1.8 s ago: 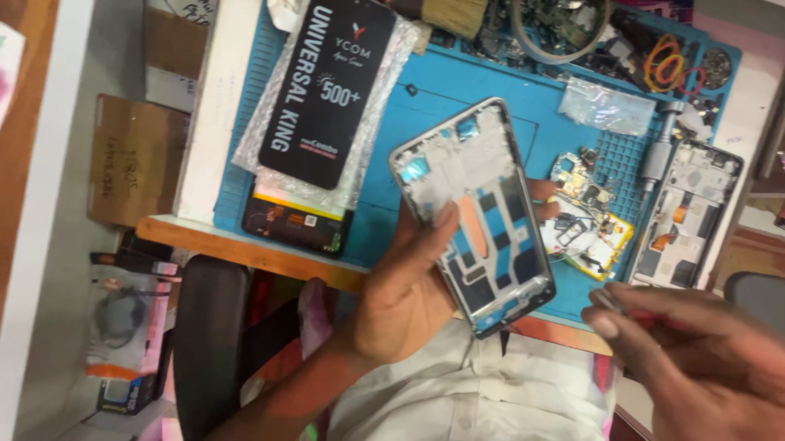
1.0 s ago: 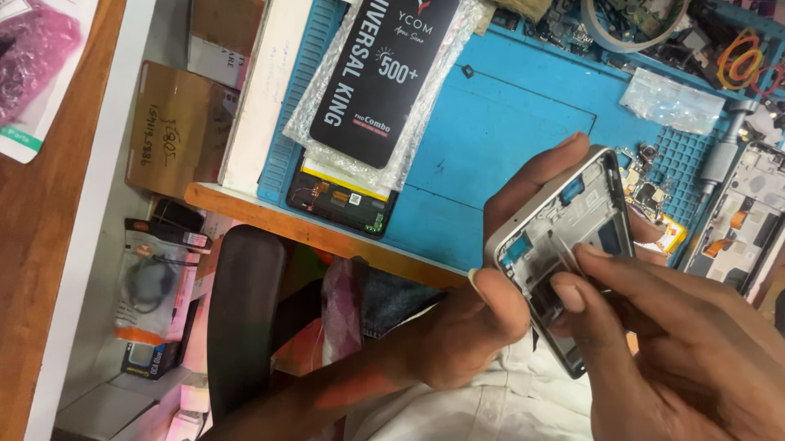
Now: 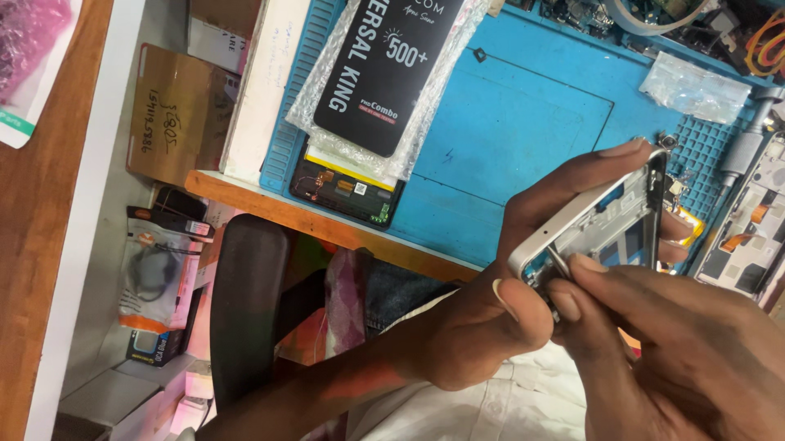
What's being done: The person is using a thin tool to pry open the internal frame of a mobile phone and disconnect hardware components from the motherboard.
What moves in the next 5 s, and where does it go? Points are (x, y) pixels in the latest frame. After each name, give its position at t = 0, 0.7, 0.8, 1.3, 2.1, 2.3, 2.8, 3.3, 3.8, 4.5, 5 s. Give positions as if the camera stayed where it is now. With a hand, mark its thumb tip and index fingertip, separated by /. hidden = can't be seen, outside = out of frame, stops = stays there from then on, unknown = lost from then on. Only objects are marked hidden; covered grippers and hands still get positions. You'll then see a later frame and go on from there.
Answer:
silver phone midframe with blue patches: (599, 238) (597, 238) (595, 239) (603, 236) (546, 252) (541, 257) (544, 264) (535, 259) stops
thin metal tweezers: (564, 268) (565, 267) (563, 268) (572, 271) (620, 281) (638, 269) (624, 257) (614, 260) (621, 263) (602, 256) (612, 258)
left hand: (514, 295)/(605, 168) (514, 292)/(610, 172) (517, 293)/(608, 171) (518, 294)/(611, 178) (551, 265)/(565, 153) (574, 241)/(521, 130) (592, 246)/(602, 225) (582, 241)/(594, 237) (565, 221)/(579, 222) (571, 231)/(581, 231) (572, 228)/(584, 228)
right hand: (572, 283)/(591, 260) (576, 288)/(594, 260) (572, 289)/(587, 253) (567, 292)/(597, 255) (596, 287)/(608, 269) (619, 279)/(639, 263) (615, 265)/(626, 249) (608, 269)/(621, 254) (608, 274)/(627, 258) (594, 272)/(612, 246) (598, 270)/(614, 243)

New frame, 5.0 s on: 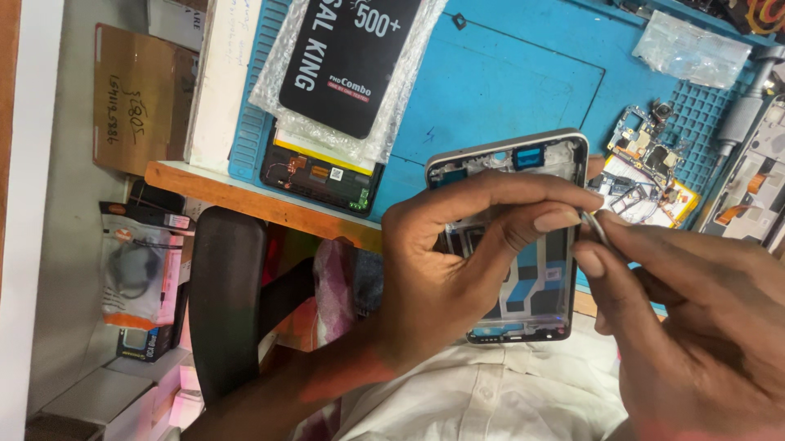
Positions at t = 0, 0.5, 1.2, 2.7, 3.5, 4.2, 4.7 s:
silver phone midframe with blue patches: (514, 243) (516, 245) (515, 239) (513, 232) (514, 228) (554, 223) (567, 234)
thin metal tweezers: (605, 240) (623, 256) (629, 255) (617, 239) (611, 235) (622, 224) (575, 220)
left hand: (558, 211)/(572, 211) (559, 213)/(576, 210) (555, 206)/(573, 207) (551, 204)/(570, 202) (551, 204)/(572, 202) (556, 218)/(572, 135) (556, 236)/(572, 136)
right hand: (590, 254)/(607, 224) (587, 252)/(614, 221) (587, 254)/(603, 233) (593, 258)/(603, 235) (603, 266)/(595, 250) (633, 242)/(632, 235) (583, 245)/(593, 218)

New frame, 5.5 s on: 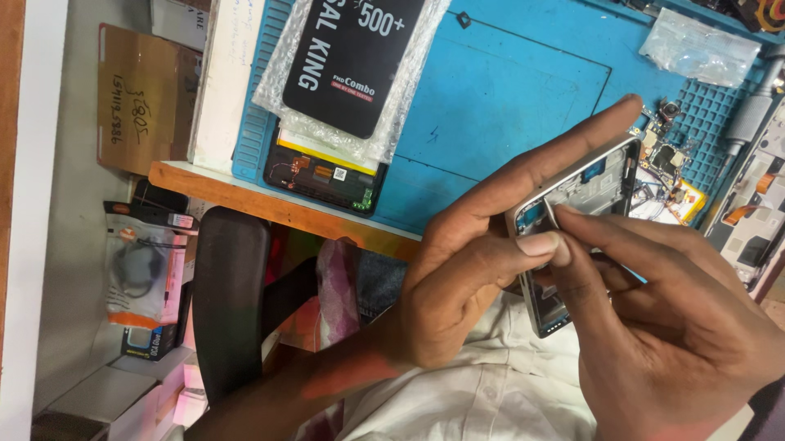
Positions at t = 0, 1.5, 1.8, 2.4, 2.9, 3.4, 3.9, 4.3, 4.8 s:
silver phone midframe with blue patches: (572, 225) (569, 228) (567, 234) (562, 233) stops
left hand: (535, 251)/(591, 140) (535, 221)/(583, 126) (527, 215)/(578, 129) (527, 215)/(558, 138) (519, 211)/(552, 147) (522, 206)/(558, 139) (523, 210)/(555, 139) (526, 211)/(555, 144) (524, 207)/(561, 127)
right hand: (564, 243)/(576, 213) (552, 236)/(576, 212) (548, 236)/(569, 206) (550, 238)/(570, 216) (544, 233)/(568, 209) (542, 235)/(566, 211) (540, 239)/(562, 213) (544, 236)/(568, 211) (571, 225)/(593, 215)

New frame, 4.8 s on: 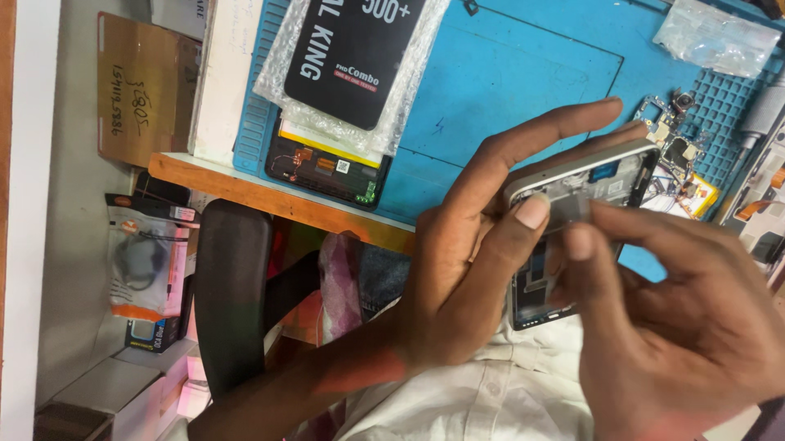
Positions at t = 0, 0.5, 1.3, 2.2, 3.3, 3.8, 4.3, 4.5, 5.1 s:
silver phone midframe with blue patches: (572, 230) (554, 241) (549, 239) (615, 347) (734, 329) (674, 295) (617, 262) (597, 279) (567, 281)
thin metal tweezers: (581, 213) (635, 204) (611, 203) hidden hidden hidden hidden (567, 246) (540, 225)
left hand: (536, 199)/(577, 115) (532, 169)/(554, 106) (534, 172)/(555, 129) (599, 286)/(621, 228) (494, 218)/(512, 175) (532, 199)/(550, 158) (525, 224)/(592, 159) (506, 189)/(594, 172) (491, 198)/(570, 178)
right hand: (584, 218)/(607, 208) (630, 225)/(652, 209) (603, 224)/(629, 209) (720, 285)/(717, 266) (715, 272)/(722, 273) (708, 254)/(717, 258) (665, 278)/(684, 271) (575, 262)/(595, 244) (545, 241)/(559, 213)

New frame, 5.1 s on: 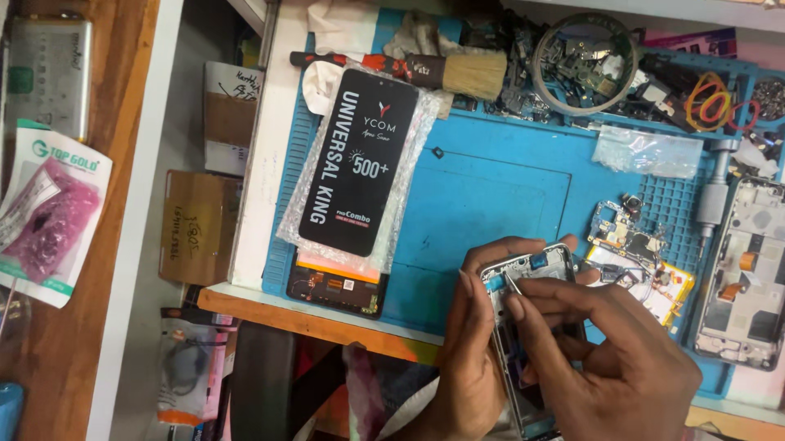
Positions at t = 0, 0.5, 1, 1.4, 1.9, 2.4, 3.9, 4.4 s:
thin metal tweezers: (516, 290) (514, 289) (514, 296) (508, 299) (536, 330) (524, 303) stops
left hand: (461, 272)/(532, 247) (456, 269)/(537, 241) (499, 295)/(527, 236) (490, 295)/(516, 253) (502, 292)/(520, 254) (508, 294)/(534, 254) (507, 293)/(532, 245) (509, 292)/(538, 252)
right hand: (524, 305)/(532, 278) (519, 301)/(528, 275) (519, 311)/(529, 284) (512, 308)/(525, 293) (518, 309)/(528, 294) (528, 311)/(539, 292) (524, 310)/(534, 288) (522, 312)/(534, 288)

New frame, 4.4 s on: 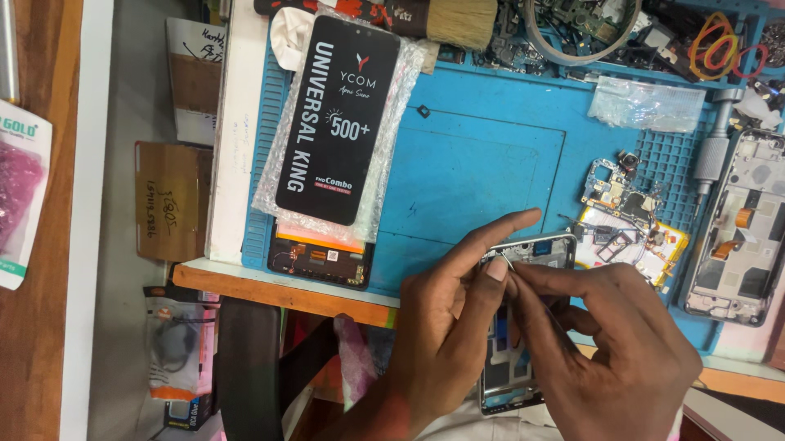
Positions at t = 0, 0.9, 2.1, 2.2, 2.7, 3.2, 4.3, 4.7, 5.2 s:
silver phone midframe with blue patches: (524, 322) (521, 322) (523, 327) (523, 327) (525, 326) (527, 326) (528, 330) (534, 335) (518, 331)
thin metal tweezers: (515, 273) (555, 308) (551, 303) (551, 303) (551, 304) (551, 303) (583, 311) (612, 290) (613, 299)
left hand: (503, 263)/(534, 218) (498, 258)/(530, 222) (502, 266)/(530, 218) (502, 267)/(528, 219) (500, 267)/(529, 219) (503, 265)/(526, 211) (495, 265)/(514, 202) (509, 271)/(516, 196) (507, 266)/(531, 218)
right hand: (517, 283)/(530, 258) (521, 279)/(534, 252) (522, 277)/(533, 251) (524, 279)/(532, 250) (522, 277)/(531, 255) (521, 275)/(533, 253) (546, 276)/(553, 255) (535, 279)/(546, 234) (533, 273)/(539, 241)

